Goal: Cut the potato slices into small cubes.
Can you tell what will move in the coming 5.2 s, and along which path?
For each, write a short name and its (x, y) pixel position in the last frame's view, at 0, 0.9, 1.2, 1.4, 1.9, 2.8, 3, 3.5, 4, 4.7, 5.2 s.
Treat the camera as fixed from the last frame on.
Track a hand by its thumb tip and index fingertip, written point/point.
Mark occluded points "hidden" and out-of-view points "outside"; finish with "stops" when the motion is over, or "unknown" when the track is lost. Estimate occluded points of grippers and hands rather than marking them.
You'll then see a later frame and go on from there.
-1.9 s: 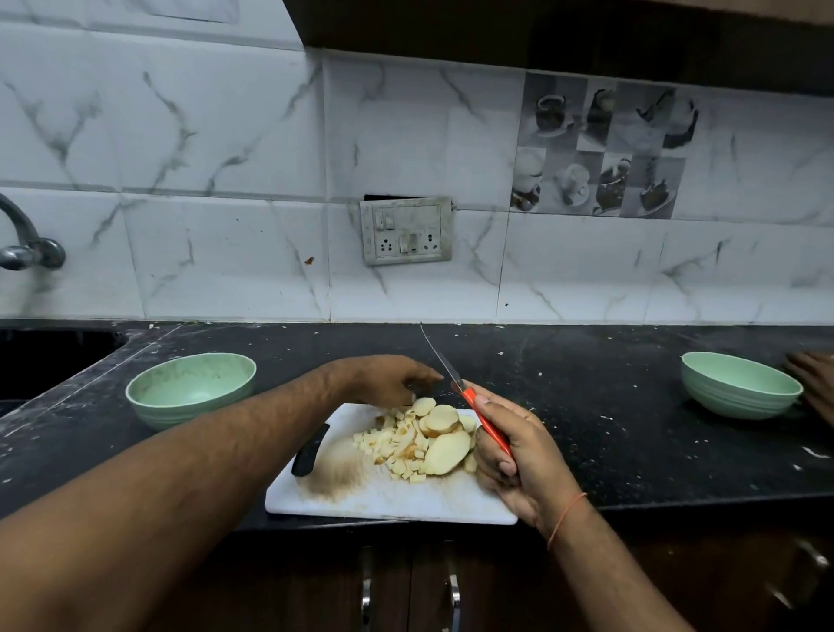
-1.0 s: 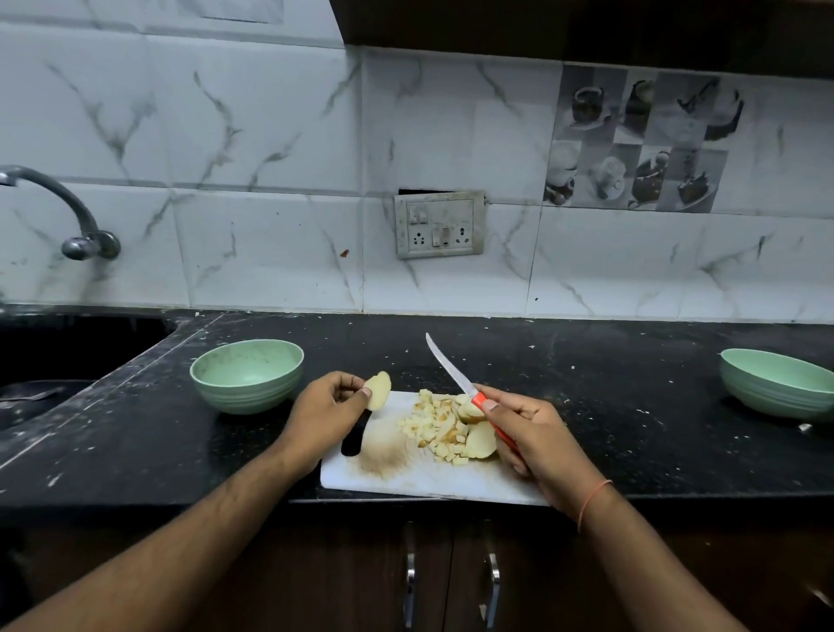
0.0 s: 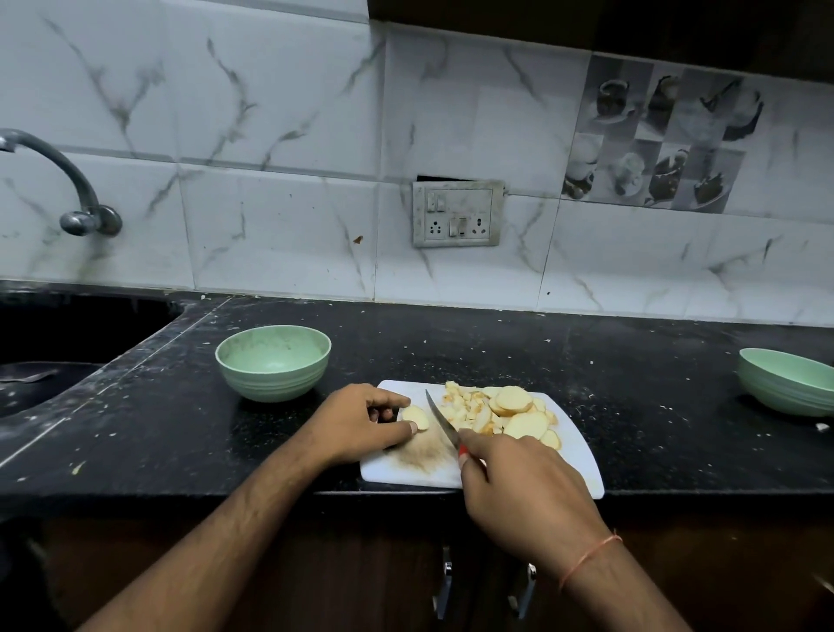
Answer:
red-handled knife: (459, 446) (429, 431) (453, 445) (435, 433) (429, 448) (416, 425) (426, 455) (427, 435) (420, 434) (424, 448) (437, 466)
left hand: (416, 426)/(411, 403) (417, 431)/(409, 410) (418, 430)/(407, 409) (416, 431)/(406, 411) (416, 430)/(405, 411) (408, 432)/(403, 418) (409, 433)/(404, 418) (408, 431)/(401, 421) (407, 432)/(403, 423) (406, 438)/(397, 427) (412, 434)/(392, 420)
right hand: (467, 447)/(456, 430) (441, 461)/(436, 443) (460, 454)/(455, 449) (444, 442)/(439, 441) (439, 474)/(432, 454) (425, 456)/(420, 439) (438, 479)/(430, 453) (438, 449)/(434, 447) (432, 458)/(422, 431) (435, 481)/(429, 446) (452, 496)/(443, 469)

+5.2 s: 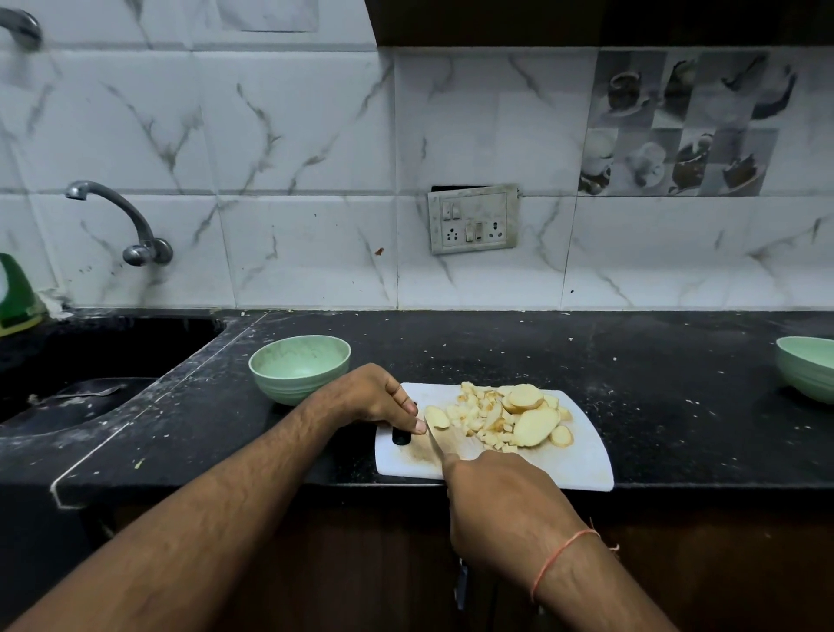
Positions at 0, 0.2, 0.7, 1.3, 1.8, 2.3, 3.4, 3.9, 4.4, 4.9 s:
red-handled knife: (443, 459) (459, 467) (487, 465) (482, 457) (471, 444) (475, 450) (482, 448) (485, 445) (481, 442) (455, 438)
left hand: (426, 431)/(409, 419) (426, 432)/(418, 411) (426, 430)/(451, 415) (437, 440)/(438, 420) (448, 438)/(429, 419) (420, 436)/(423, 415) (416, 443)/(410, 436) (435, 417)/(432, 413) (441, 430)/(438, 413) (442, 432)/(433, 418)
right hand: (456, 485)/(450, 461) (471, 488)/(469, 475) (495, 474)/(492, 465) (493, 466)/(483, 441) (485, 455)/(472, 430) (485, 452)/(473, 429) (490, 447)/(481, 431) (492, 446)/(486, 438) (489, 442)/(482, 437) (467, 457)/(456, 427)

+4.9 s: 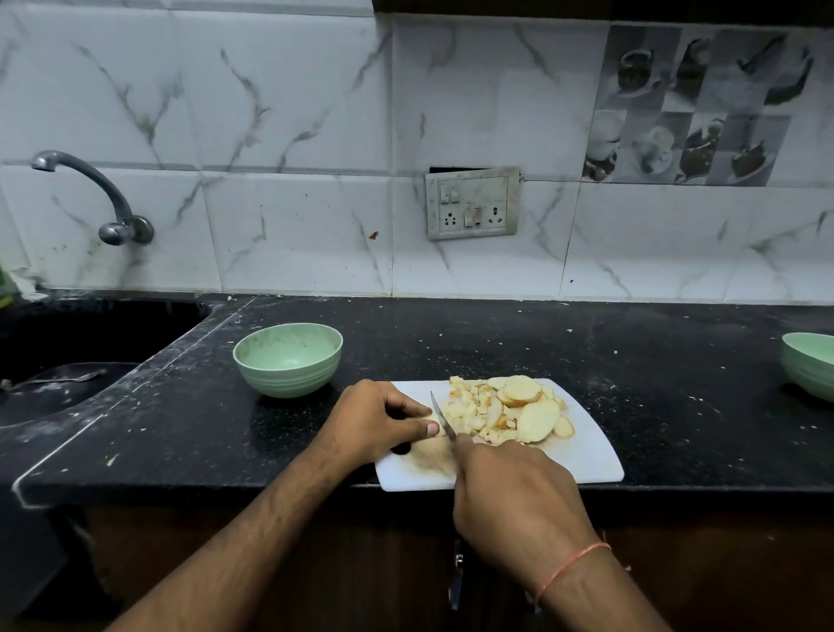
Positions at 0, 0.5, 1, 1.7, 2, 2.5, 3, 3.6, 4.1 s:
red-handled knife: (453, 438) (461, 452) (457, 444) (459, 458) (456, 442) (445, 442) (459, 445) (450, 452) (451, 450)
left hand: (438, 429)/(429, 413) (440, 430)/(432, 412) (425, 431)/(424, 417) (428, 432)/(421, 423) (427, 435)/(417, 426) (416, 431)/(416, 425) stops
right hand: (466, 458)/(454, 425) (472, 465)/(460, 417) (467, 449)/(457, 428) (471, 467)/(458, 432) (470, 449)/(455, 429) (459, 455)/(442, 432) (468, 456)/(455, 432) (460, 450)/(445, 428) (459, 461)/(436, 430)

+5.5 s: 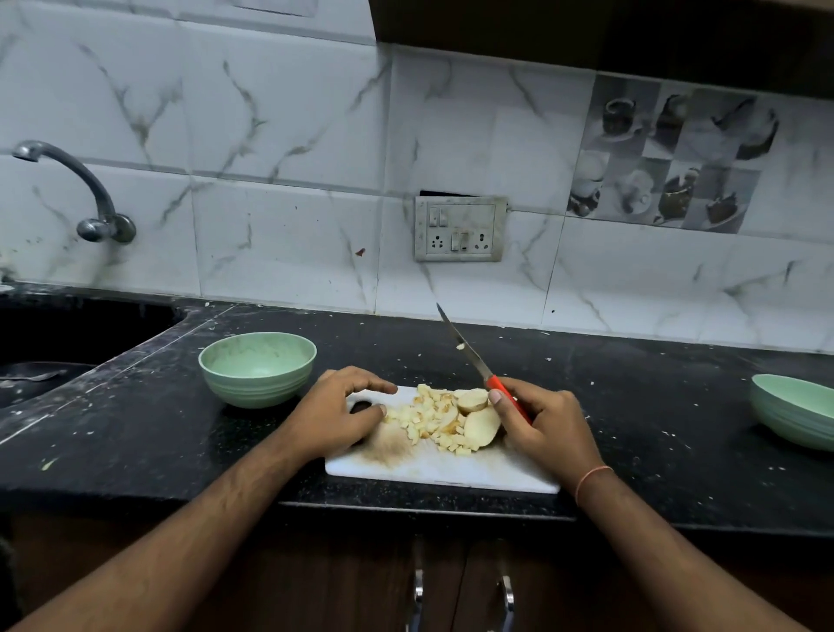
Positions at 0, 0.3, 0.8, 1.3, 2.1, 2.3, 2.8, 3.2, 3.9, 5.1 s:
red-handled knife: (491, 379) (508, 375) (506, 381) (505, 381) (416, 458) (432, 446) (412, 449) (415, 449) (414, 449) (401, 440)
small potato piece: hidden hidden (449, 414) (427, 377) (371, 387) (377, 402) (381, 421) stops
left hand: (383, 407)/(395, 394) (393, 410)/(397, 401) (445, 421)/(454, 408) (413, 380)/(417, 378) (362, 401)/(367, 389) (364, 408)/(377, 395) (366, 419)/(377, 413) (371, 416)/(375, 416) (374, 415)/(376, 416) (367, 414)/(371, 404)
right hand: (495, 394)/(490, 383) (515, 383)/(511, 366) (512, 386)/(509, 375) (512, 385)/(508, 374) (425, 463)/(436, 470) (437, 452)/(444, 458) (418, 450)/(419, 451) (430, 459)/(426, 457) (427, 460)/(421, 459) (412, 449)/(407, 448)

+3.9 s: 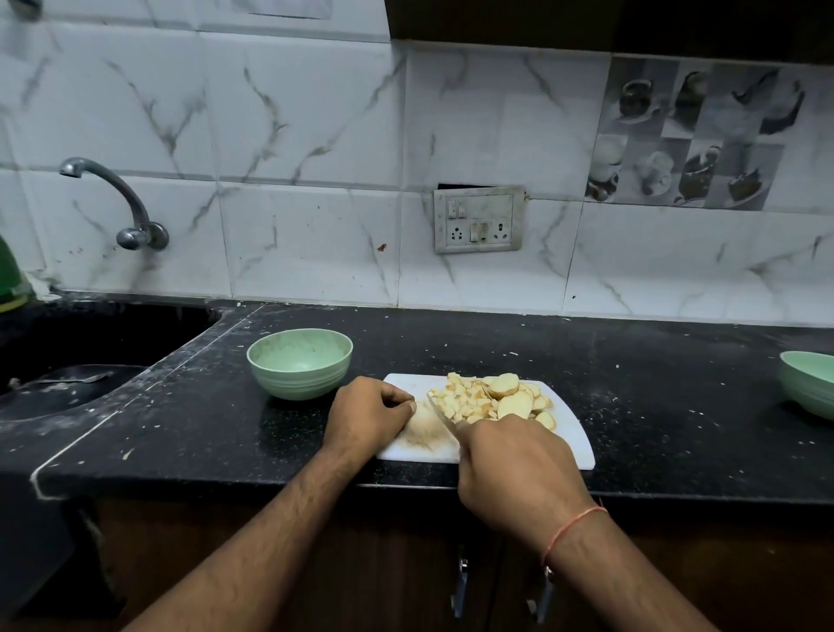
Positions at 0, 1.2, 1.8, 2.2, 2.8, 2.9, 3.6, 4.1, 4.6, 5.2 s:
red-handled knife: (456, 431) (443, 424) (475, 425) (540, 359) stops
round potato slice: (504, 383) (504, 383) (504, 383) (504, 383) (504, 383) (504, 383) (504, 383) (504, 383) (504, 384) (490, 322)
left hand: (411, 403)/(413, 403) (404, 403)/(407, 393) (404, 402)/(410, 392) (404, 405)/(417, 405) (419, 371)/(433, 359) (411, 384)/(428, 369) (448, 390)/(454, 389) (487, 388)/(495, 382) (494, 395)/(527, 365) (492, 337)/(496, 322)
right hand: (470, 441)/(463, 440) (455, 432)/(449, 431) (489, 432)/(475, 426) (544, 370)/(540, 343) (542, 369)/(538, 353) stops

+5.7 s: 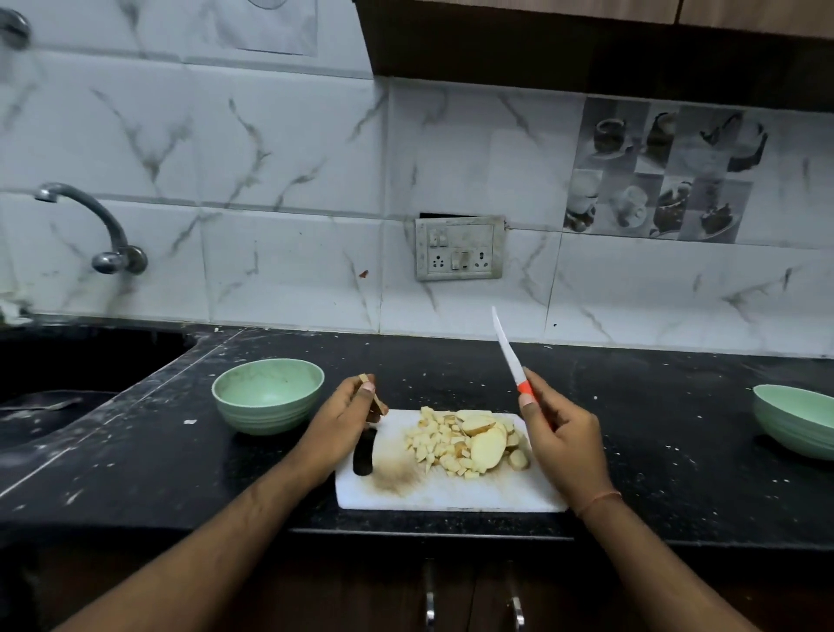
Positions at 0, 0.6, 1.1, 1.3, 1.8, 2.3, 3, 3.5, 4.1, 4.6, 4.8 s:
red-handled knife: (523, 386) (433, 466) (440, 471) (430, 471) (408, 452) (409, 483) (396, 459) (398, 457) (391, 481) (395, 456) (388, 446)
round potato slice: (366, 383) (375, 417) (392, 447) stops
left hand: (369, 383)/(382, 383) (386, 407)/(368, 438) (386, 447)/(387, 417) (390, 460)/(388, 422) (388, 462)/(390, 423) (392, 461)/(388, 424) (392, 466)/(389, 425) (378, 470)/(385, 428) (378, 473)/(382, 431) (388, 469)/(387, 426) (385, 467)/(387, 428)
right hand: (524, 399)/(524, 370) (449, 485)/(441, 465) (445, 471)/(438, 458) (438, 470)/(430, 460) (415, 464)/(415, 464) (415, 507)/(412, 461) (401, 493)/(400, 476) (407, 484)/(406, 482) (395, 517)/(396, 496) (404, 475)/(402, 472) (393, 467)/(396, 462)

